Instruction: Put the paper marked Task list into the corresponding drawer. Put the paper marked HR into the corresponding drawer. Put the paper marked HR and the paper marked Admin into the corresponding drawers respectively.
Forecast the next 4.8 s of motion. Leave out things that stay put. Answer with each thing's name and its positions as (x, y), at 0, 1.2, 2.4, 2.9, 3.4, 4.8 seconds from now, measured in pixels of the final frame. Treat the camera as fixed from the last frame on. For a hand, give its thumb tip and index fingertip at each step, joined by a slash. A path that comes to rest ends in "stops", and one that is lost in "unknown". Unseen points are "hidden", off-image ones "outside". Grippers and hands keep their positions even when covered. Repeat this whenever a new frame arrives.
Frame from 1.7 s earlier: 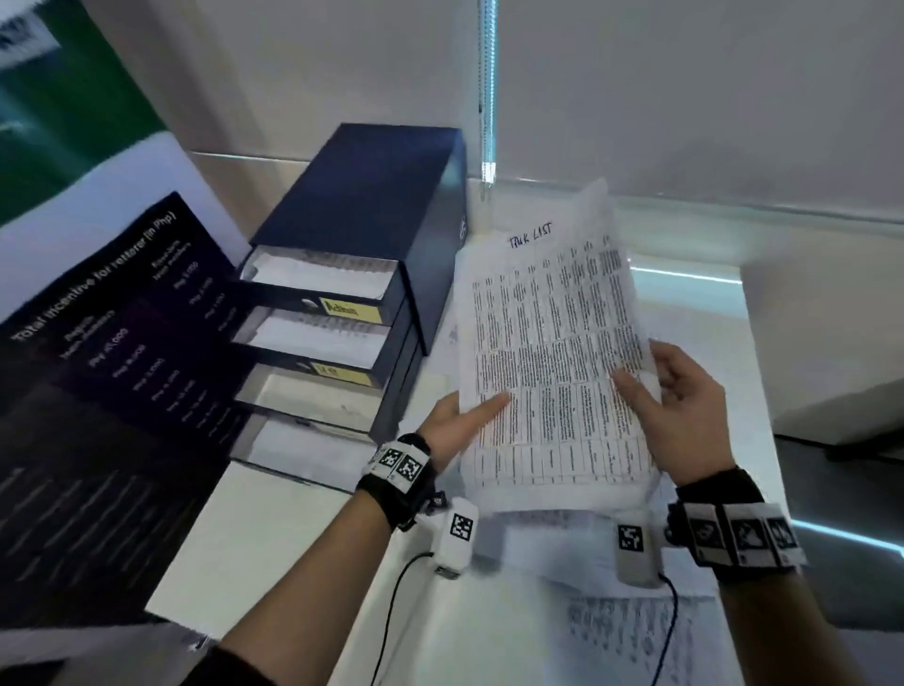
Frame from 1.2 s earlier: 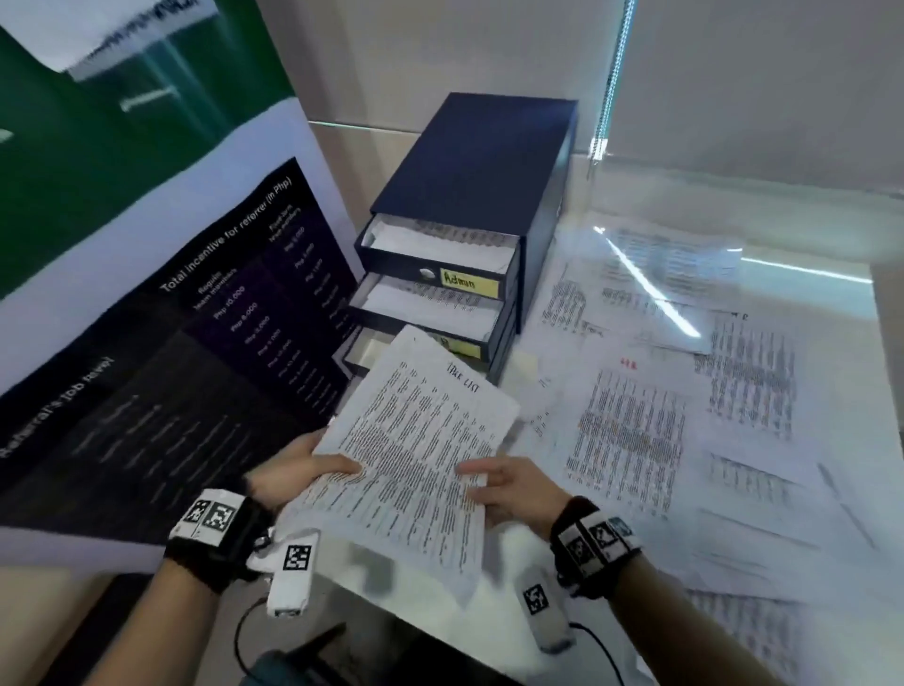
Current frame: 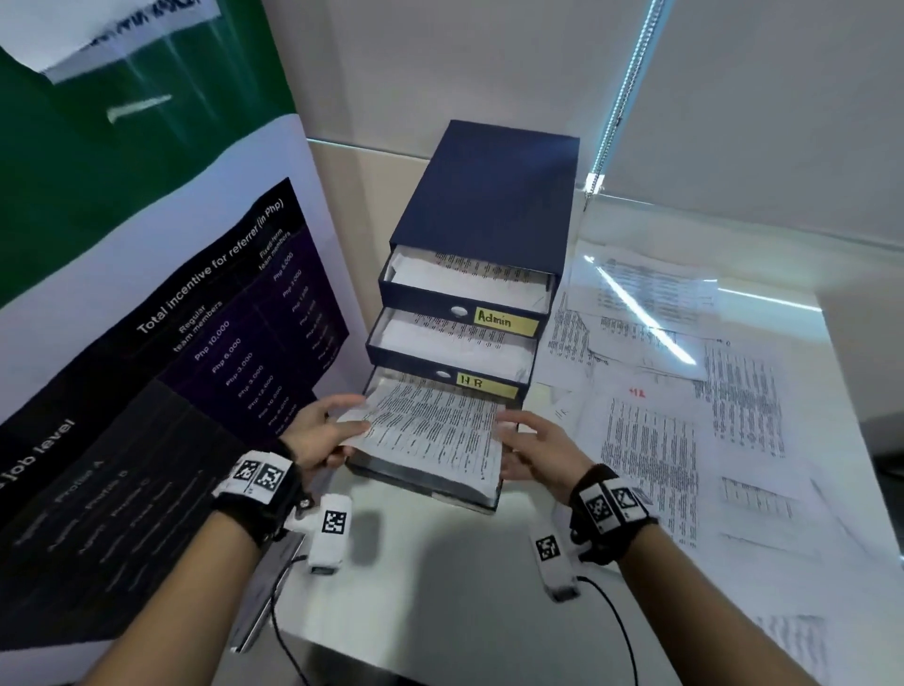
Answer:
paper marked Task list: (427, 424) (433, 407) stops
paper marked HR in red: (650, 464) (631, 470) (688, 489) (636, 463) (458, 437) (446, 347)
paper marked Admin: hidden hidden hidden hidden (717, 496) (670, 482)
left hand: (365, 429)/(366, 406) (592, 459)/(569, 443) (665, 481)/(633, 456) (610, 454)/(579, 452) (427, 479)/(433, 461) (600, 446)/(599, 429)
right hand: (494, 432)/(494, 424) (685, 485)/(697, 490) (753, 503)/(753, 504) (715, 458)/(723, 415) (528, 431)/(517, 410) (691, 498)/(740, 488)

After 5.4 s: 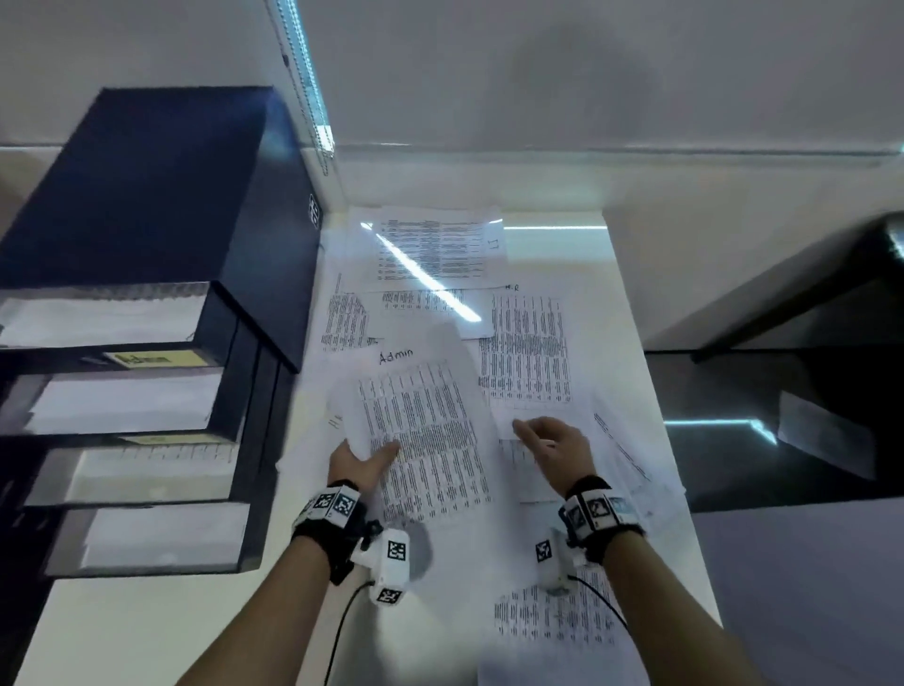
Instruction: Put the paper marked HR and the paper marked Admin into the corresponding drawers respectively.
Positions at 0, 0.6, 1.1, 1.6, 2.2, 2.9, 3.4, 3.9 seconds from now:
paper marked HR in black: (527, 351) (523, 367) (547, 484) (542, 362) (265, 373) outside (106, 404) (118, 408)
paper marked Admin: (421, 441) (413, 441) (454, 499) (404, 498) (350, 517) (245, 555) (245, 555) (368, 509)
left hand: (396, 444)/(371, 441) (390, 429)/(359, 433) (433, 484)/(410, 491) (372, 493)/(330, 488) (88, 432)/(206, 431) outside outside/(5, 406) (34, 425)/(35, 425)
right hand: (512, 427)/(520, 438) (569, 418)/(583, 441) (562, 502)/(565, 463) (593, 446)/(566, 407) (377, 484)/(332, 434) (28, 622)/(5, 577) (299, 422)/(309, 402) (398, 506)/(457, 465)

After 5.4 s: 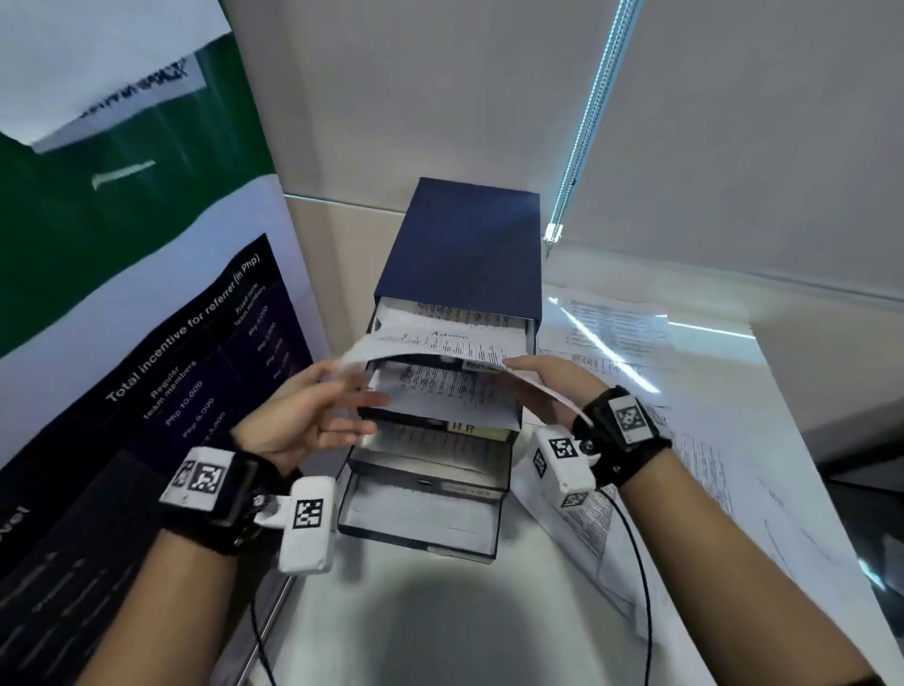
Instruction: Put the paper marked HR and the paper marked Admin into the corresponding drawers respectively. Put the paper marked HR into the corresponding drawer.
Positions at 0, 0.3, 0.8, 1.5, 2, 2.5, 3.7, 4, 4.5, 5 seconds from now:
paper marked HR in black: (441, 393) (441, 393) (441, 393) (440, 401) (399, 392) stops
paper marked Admin: (441, 347) (460, 383) (448, 336) (456, 327) (448, 328) stops
paper marked HR in black: (699, 474) (699, 474) (699, 474) (699, 474) (699, 474) (687, 491) (697, 483) (730, 483) (757, 531) (739, 492)
paper marked HR in red: hidden hidden hidden hidden hidden (654, 613) (654, 613) (657, 571) (653, 546) hidden
left hand: (365, 368)/(367, 359) (342, 323)/(365, 329) (390, 318)/(388, 309) (440, 326)/(423, 358) (507, 359)/(512, 347) (617, 498)/(606, 480) (667, 526)/(591, 472) (665, 525)/(629, 487) (664, 516)/(649, 511) (734, 504)/(716, 492)
right hand: (502, 362)/(504, 384) (509, 388)/(520, 357) (501, 362)/(498, 353) (464, 412)/(464, 418) (500, 426)/(500, 425) (721, 525)/(761, 526) (738, 512)/(758, 525) (773, 524)/(778, 559) (817, 587)/(822, 594) (783, 545)/(799, 543)

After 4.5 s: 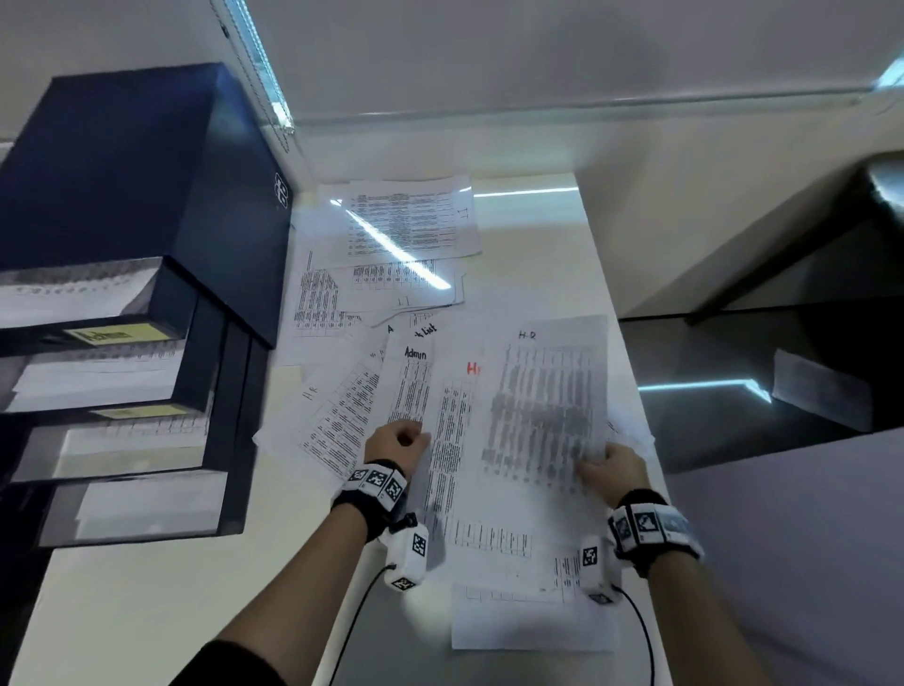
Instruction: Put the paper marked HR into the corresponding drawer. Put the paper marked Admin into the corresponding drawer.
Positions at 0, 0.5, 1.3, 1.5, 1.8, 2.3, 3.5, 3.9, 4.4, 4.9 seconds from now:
paper marked HR in black: (540, 417) (496, 390) (467, 343) (382, 294) (128, 349) outside (98, 383) (85, 379) stops
paper marked Admin: (410, 389) (410, 389) (410, 389) (410, 389) (410, 389) (410, 389) (410, 389) (398, 446) (473, 413) (516, 420)
paper marked HR in black: hidden hidden hidden hidden hidden hidden hidden (360, 421) (360, 421) (370, 443)
left hand: (426, 433)/(419, 429) (465, 411)/(454, 401) (387, 352)/(391, 347) (268, 305)/(282, 292) (41, 384)/(27, 348) outside (8, 372)/(4, 353) (336, 433)/(331, 413) (406, 437)/(395, 443) (347, 456)/(286, 441)
right hand: (582, 465)/(586, 470) (529, 437)/(542, 432) (504, 382)/(514, 369) (433, 328)/(447, 304) (184, 341)/(211, 235) (35, 499)/(34, 465) (282, 392)/(288, 378) (452, 459)/(510, 440) (524, 433)/(532, 420) (548, 435)/(565, 435)

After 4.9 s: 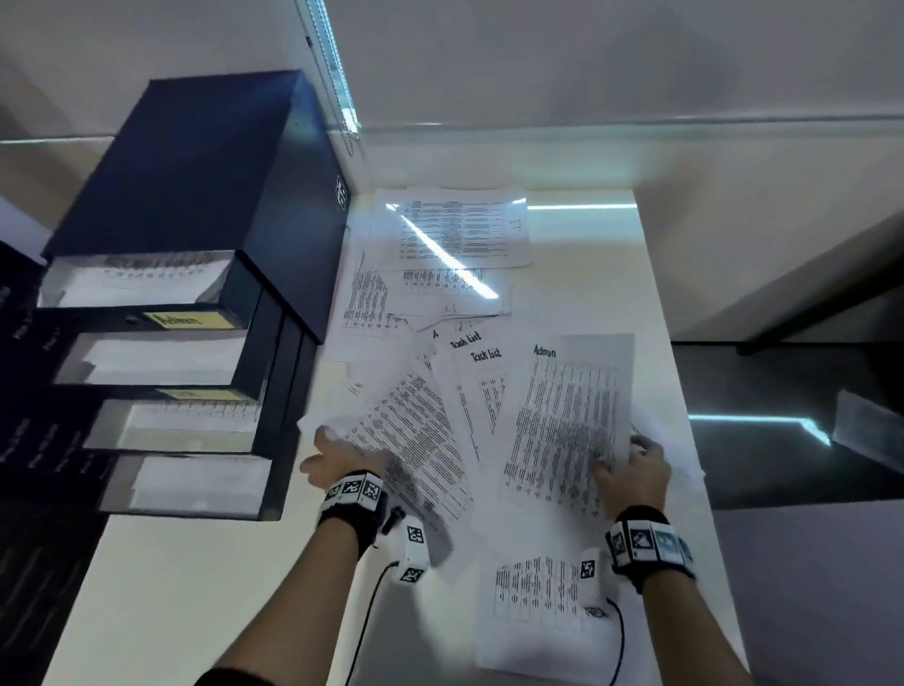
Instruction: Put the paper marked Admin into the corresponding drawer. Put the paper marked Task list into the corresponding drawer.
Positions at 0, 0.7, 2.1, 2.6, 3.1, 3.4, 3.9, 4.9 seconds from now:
paper marked Admin: (561, 438) (540, 427) (40, 355) (81, 313) (96, 281) (139, 280) stops
paper marked Task list: (487, 393) (487, 393) hidden hidden hidden hidden (484, 423) (527, 402)
paper marked HR in black: (407, 446) (416, 431) hidden hidden hidden hidden (377, 464) hidden
left hand: (385, 457)/(328, 435) (401, 422)/(377, 405) outside (4, 296)/outside (35, 313)/(81, 298) (101, 286)/(135, 316) (352, 377)/(366, 359) (429, 426)/(414, 412)
right hand: (590, 457)/(607, 459) (584, 437)/(582, 441) (117, 333)/(146, 294) (120, 300)/(151, 273) (147, 296)/(159, 279) (215, 317)/(218, 304) (530, 443)/(571, 415) (557, 434)/(569, 450)

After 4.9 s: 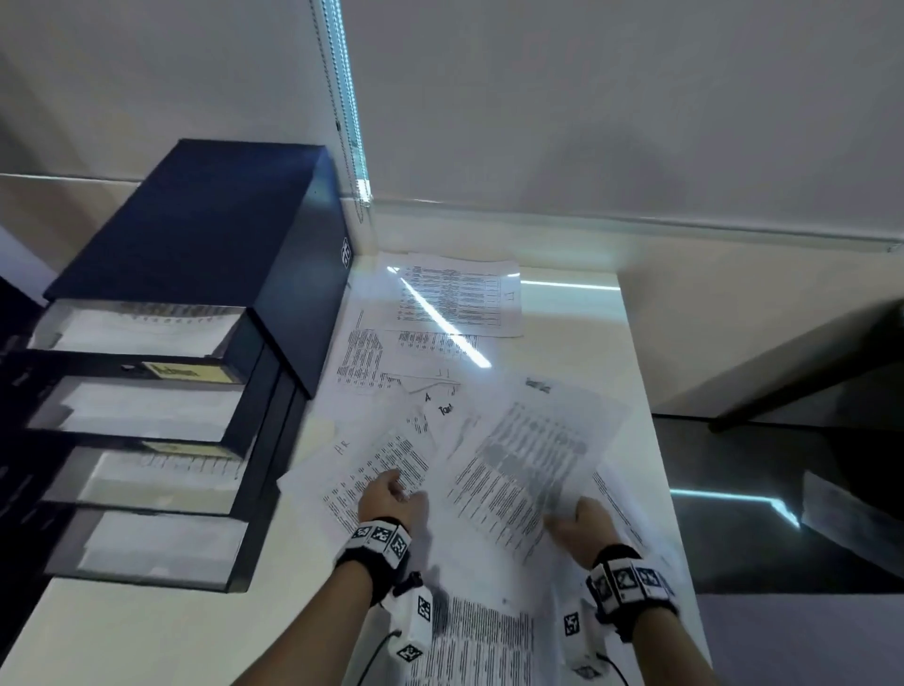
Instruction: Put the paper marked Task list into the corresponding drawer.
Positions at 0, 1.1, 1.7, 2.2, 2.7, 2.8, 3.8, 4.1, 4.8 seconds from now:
paper marked Task list: (516, 474) (437, 498) (342, 342) (111, 644) outside outside (44, 640) (50, 607) (36, 581)
left hand: (417, 495)/(402, 478) (413, 501)/(383, 482) (267, 363)/(268, 345) (14, 633)/(15, 576) outside outside outside outside outside
right hand: (545, 510)/(556, 527) (484, 491)/(488, 487) (433, 362)/(453, 356) (182, 569)/(195, 553) (58, 635)/(72, 661) (68, 585)/(86, 605) (76, 587)/(134, 580) (112, 542)/(123, 544) (94, 558)/(92, 553)

